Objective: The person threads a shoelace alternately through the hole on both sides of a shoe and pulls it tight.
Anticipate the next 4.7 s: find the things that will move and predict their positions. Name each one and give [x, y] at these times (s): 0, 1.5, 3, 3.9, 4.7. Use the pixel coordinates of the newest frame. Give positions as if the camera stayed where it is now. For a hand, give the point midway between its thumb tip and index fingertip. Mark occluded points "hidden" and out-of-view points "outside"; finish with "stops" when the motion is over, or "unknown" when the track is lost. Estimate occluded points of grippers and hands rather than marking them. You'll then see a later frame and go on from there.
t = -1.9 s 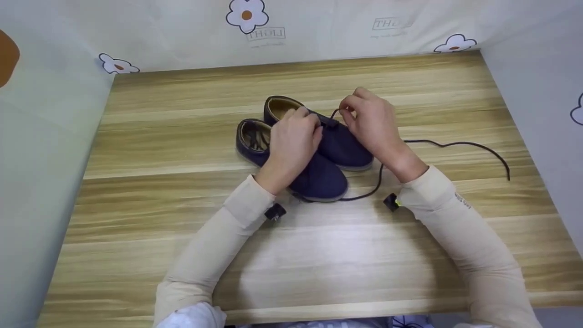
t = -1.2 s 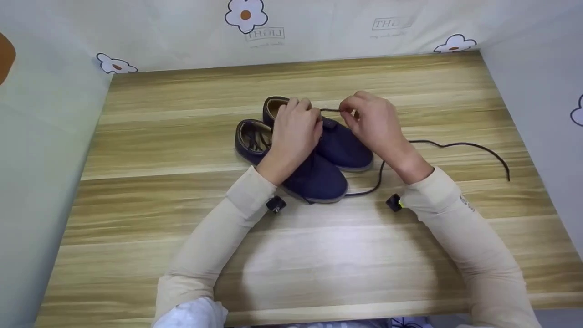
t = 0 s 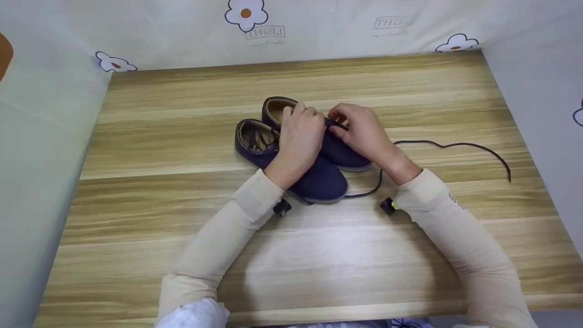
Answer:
dark shoelace: [379, 180] [378, 177] [337, 117] [334, 103] [323, 146]
left hand: [317, 127] [320, 127] [323, 120] [327, 113] [305, 77]
right hand: [327, 123] [362, 92] [356, 68] [359, 84] [335, 123]

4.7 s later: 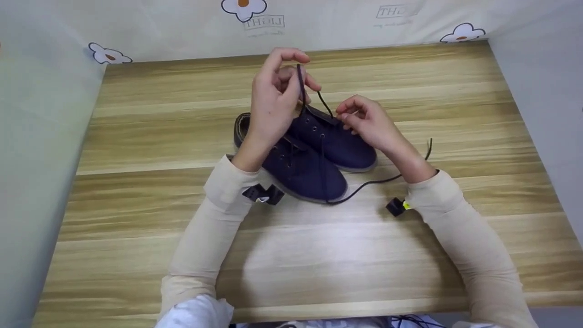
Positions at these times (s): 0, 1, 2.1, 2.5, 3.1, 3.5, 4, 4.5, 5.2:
dark shoelace: [323, 141] [323, 142] [323, 141] [323, 141] [323, 140] [323, 140] [323, 140] [322, 140] [319, 108]
left hand: [305, 69] [298, 142] [314, 116] [314, 123] [308, 130] [309, 134] [310, 134] [307, 129] [306, 112]
right hand: [336, 117] [333, 119] [328, 125] [321, 130] [319, 129] [318, 128] [318, 134] [322, 118] [344, 46]

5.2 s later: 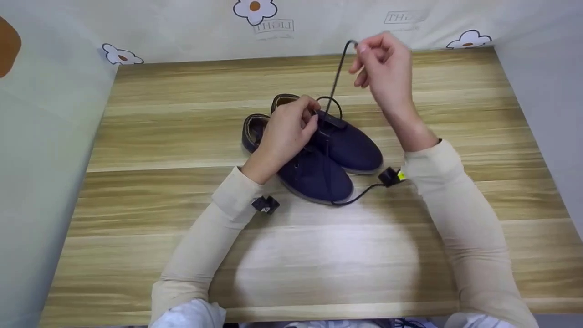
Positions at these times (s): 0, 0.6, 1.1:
right hand: [353, 50] outside unknown

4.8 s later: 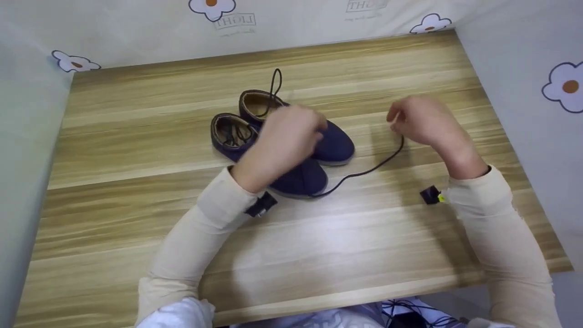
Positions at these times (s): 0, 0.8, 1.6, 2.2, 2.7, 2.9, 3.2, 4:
dark shoelace: [321, 194] [298, 168] [317, 118] [298, 135] [301, 128] [301, 126] stops
right hand: [390, 124] [381, 137] [322, 67] [311, 114] [310, 101] [305, 100] [302, 101] [296, 108]

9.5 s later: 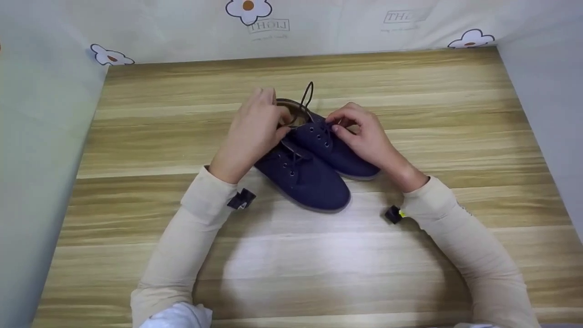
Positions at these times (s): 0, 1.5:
left hand: [286, 125] [285, 101]

